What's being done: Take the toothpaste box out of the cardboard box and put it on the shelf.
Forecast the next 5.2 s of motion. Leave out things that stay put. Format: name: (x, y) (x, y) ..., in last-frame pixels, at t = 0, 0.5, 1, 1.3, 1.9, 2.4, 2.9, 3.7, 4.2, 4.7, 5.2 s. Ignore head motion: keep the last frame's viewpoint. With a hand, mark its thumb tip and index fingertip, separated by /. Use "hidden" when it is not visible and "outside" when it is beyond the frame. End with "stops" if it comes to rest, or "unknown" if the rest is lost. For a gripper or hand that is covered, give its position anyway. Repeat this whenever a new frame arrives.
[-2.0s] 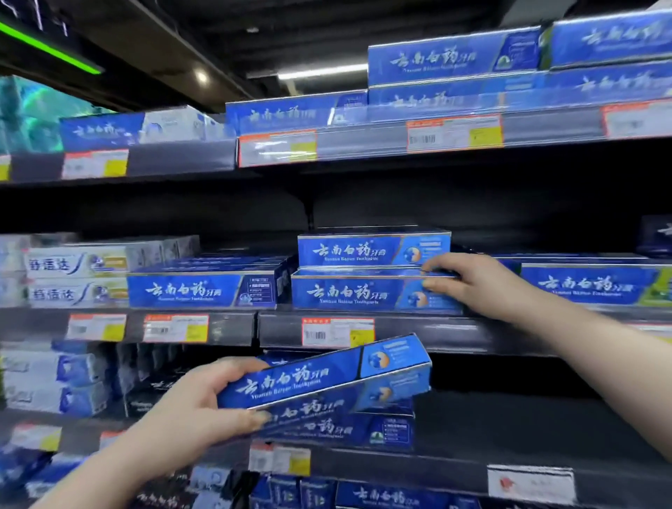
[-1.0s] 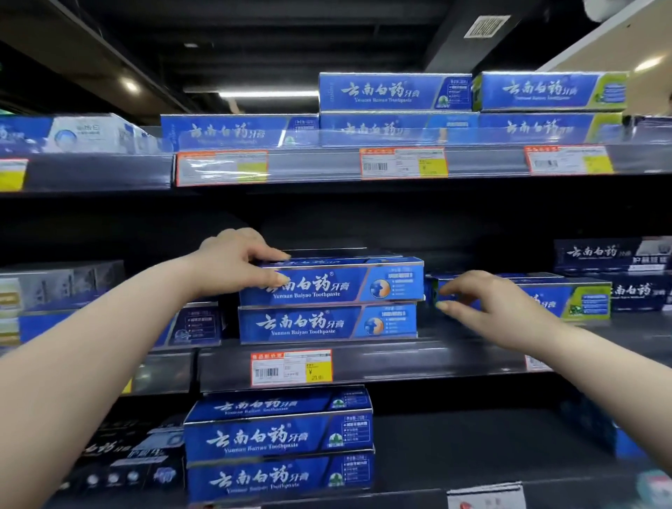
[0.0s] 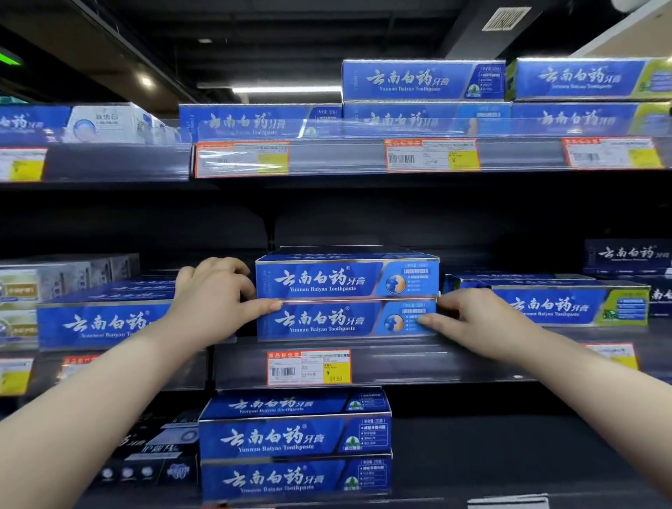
blue toothpaste box: (348, 319) (342, 314) (344, 311) (336, 306) stops
left hand: (279, 299)/(256, 304) (280, 291)/(252, 300) (286, 288)/(253, 298) (279, 289)/(251, 267) outside/(474, 454) unknown
right hand: (419, 313)/(452, 330) (405, 314)/(438, 325) (406, 307)/(423, 314) (416, 296)/(426, 292) outside/(628, 427) unknown

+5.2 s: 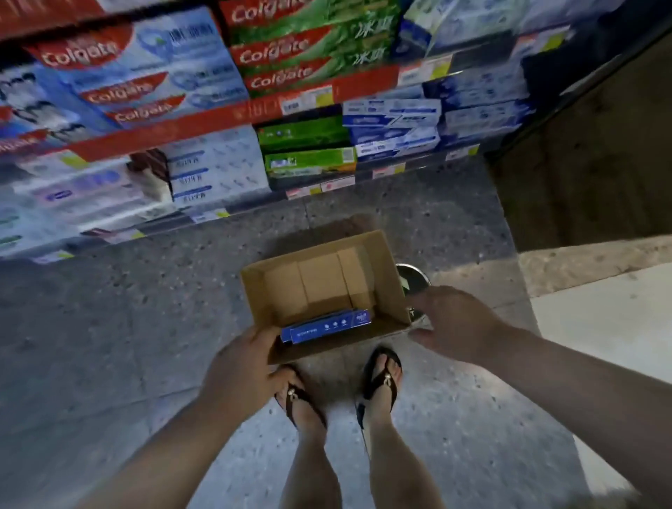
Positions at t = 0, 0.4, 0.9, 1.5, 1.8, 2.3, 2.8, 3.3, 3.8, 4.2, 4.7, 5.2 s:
blue toothpaste box: hidden (315, 322) (315, 322) (320, 324) (318, 323) (294, 330) outside hidden hidden hidden hidden hidden
blue toothpaste box: (330, 326) (330, 326) (329, 328) (344, 294) (339, 295) (322, 292) outside hidden hidden hidden hidden hidden
left hand: (296, 366)/(285, 325) (298, 346)/(286, 315) (293, 342)/(288, 303) (302, 337)/(296, 314) (301, 334)/(297, 314) (275, 362)/(268, 345) outside unknown
right hand: (405, 327)/(396, 306) (361, 322)/(356, 305) (353, 329)/(342, 302) (369, 304)/(365, 284) (363, 306)/(360, 286) (360, 304)/(349, 279) (110, 461)/(18, 318) unknown

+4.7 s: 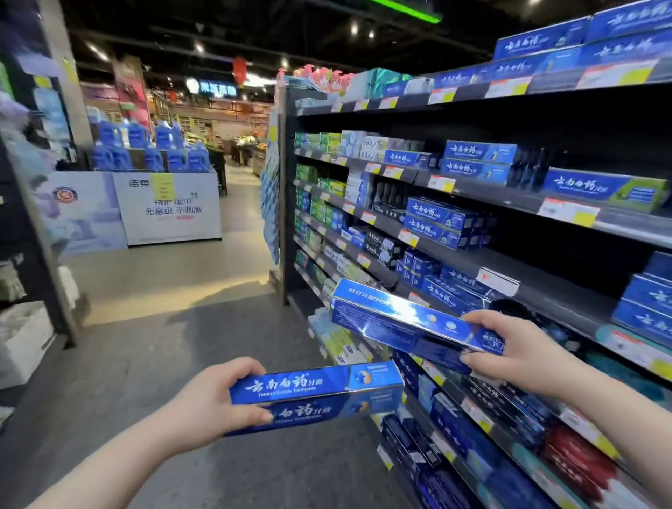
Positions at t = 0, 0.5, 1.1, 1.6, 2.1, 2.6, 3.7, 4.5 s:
blue toothpaste box: (317, 396) (336, 241) (430, 151) (459, 159) (456, 165) stops
blue toothpaste box: (416, 326) (419, 233) (493, 141) (506, 139) (484, 138) (470, 141) (461, 137) (465, 146)
left hand: (266, 422)/(268, 381) (313, 248)/(315, 244) (414, 157)/(417, 152) (446, 160)/(456, 154) (443, 161)/(450, 159) (432, 148)/(437, 141) (440, 143)/(437, 120) (437, 153)/(443, 133)
right hand: (459, 358)/(456, 327) (434, 256)/(438, 239) (500, 150)/(515, 136) (503, 144)/(523, 131) (482, 142)/(505, 133) (481, 147)/(487, 138) (487, 131)/(490, 135) (490, 160)/(497, 131)

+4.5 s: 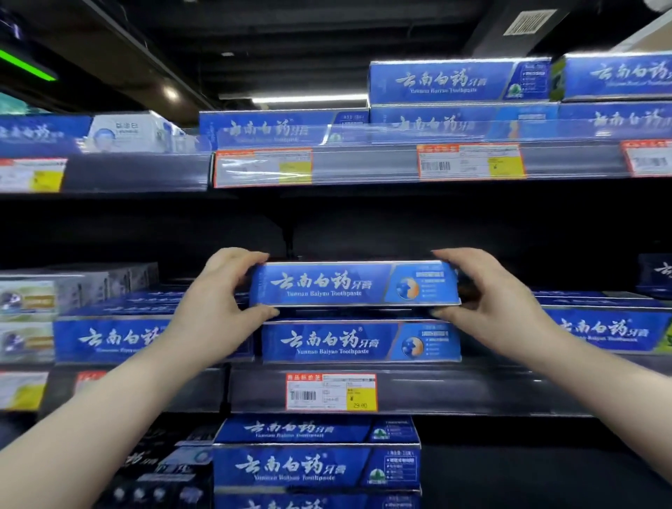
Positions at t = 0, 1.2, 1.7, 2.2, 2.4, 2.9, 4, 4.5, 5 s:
blue toothpaste box: (355, 284) (361, 295) (363, 296) stops
left hand: (273, 309)/(269, 255) (288, 324)/(286, 308) (291, 334)/(291, 328) (294, 339)/(297, 334) (295, 337)/(296, 336) (287, 323)/(267, 340) (290, 323)/(267, 334) (295, 324)/(279, 302) (310, 327)/(288, 289)
right hand: (431, 309)/(425, 249) (431, 322)/(423, 317) (429, 312)/(424, 318) (435, 315)/(430, 323) (435, 318)/(435, 329) (443, 324)/(486, 350) (433, 320)/(433, 323) (432, 317)/(432, 321) (435, 320)/(432, 312)

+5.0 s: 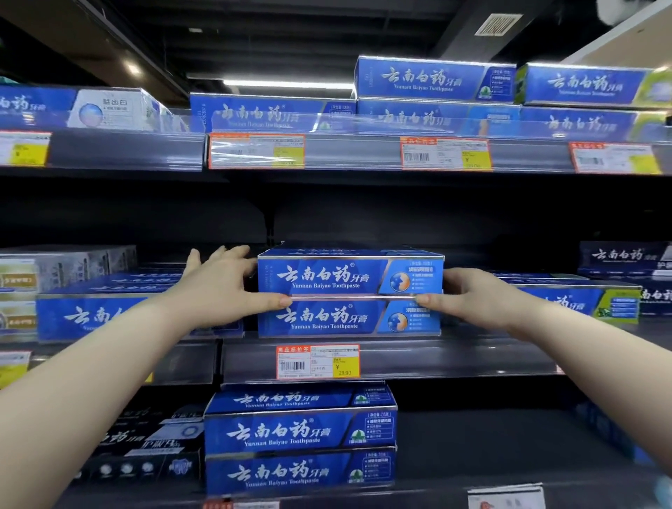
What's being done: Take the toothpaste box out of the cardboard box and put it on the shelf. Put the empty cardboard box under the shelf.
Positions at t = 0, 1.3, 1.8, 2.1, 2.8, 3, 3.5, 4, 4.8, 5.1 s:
blue toothpaste box: (350, 317) (386, 320) stops
blue toothpaste box: (351, 275) (402, 282) stops
left hand: (300, 303)/(276, 270) outside unknown
right hand: (412, 296)/(410, 290) outside unknown

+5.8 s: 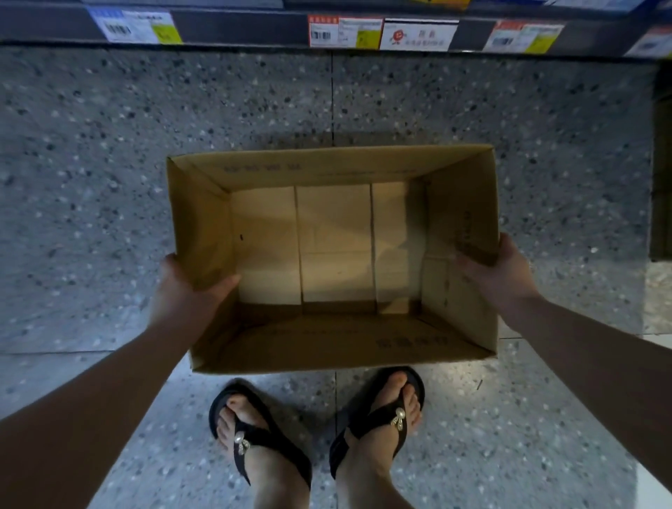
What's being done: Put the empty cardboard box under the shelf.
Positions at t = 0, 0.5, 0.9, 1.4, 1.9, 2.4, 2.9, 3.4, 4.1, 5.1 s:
open brown cardboard box: (336, 259) (294, 299) hidden hidden hidden hidden hidden hidden hidden hidden
left hand: (239, 276)/(186, 255) outside unknown
right hand: (453, 254)/(478, 236) (640, 269)/outside unknown

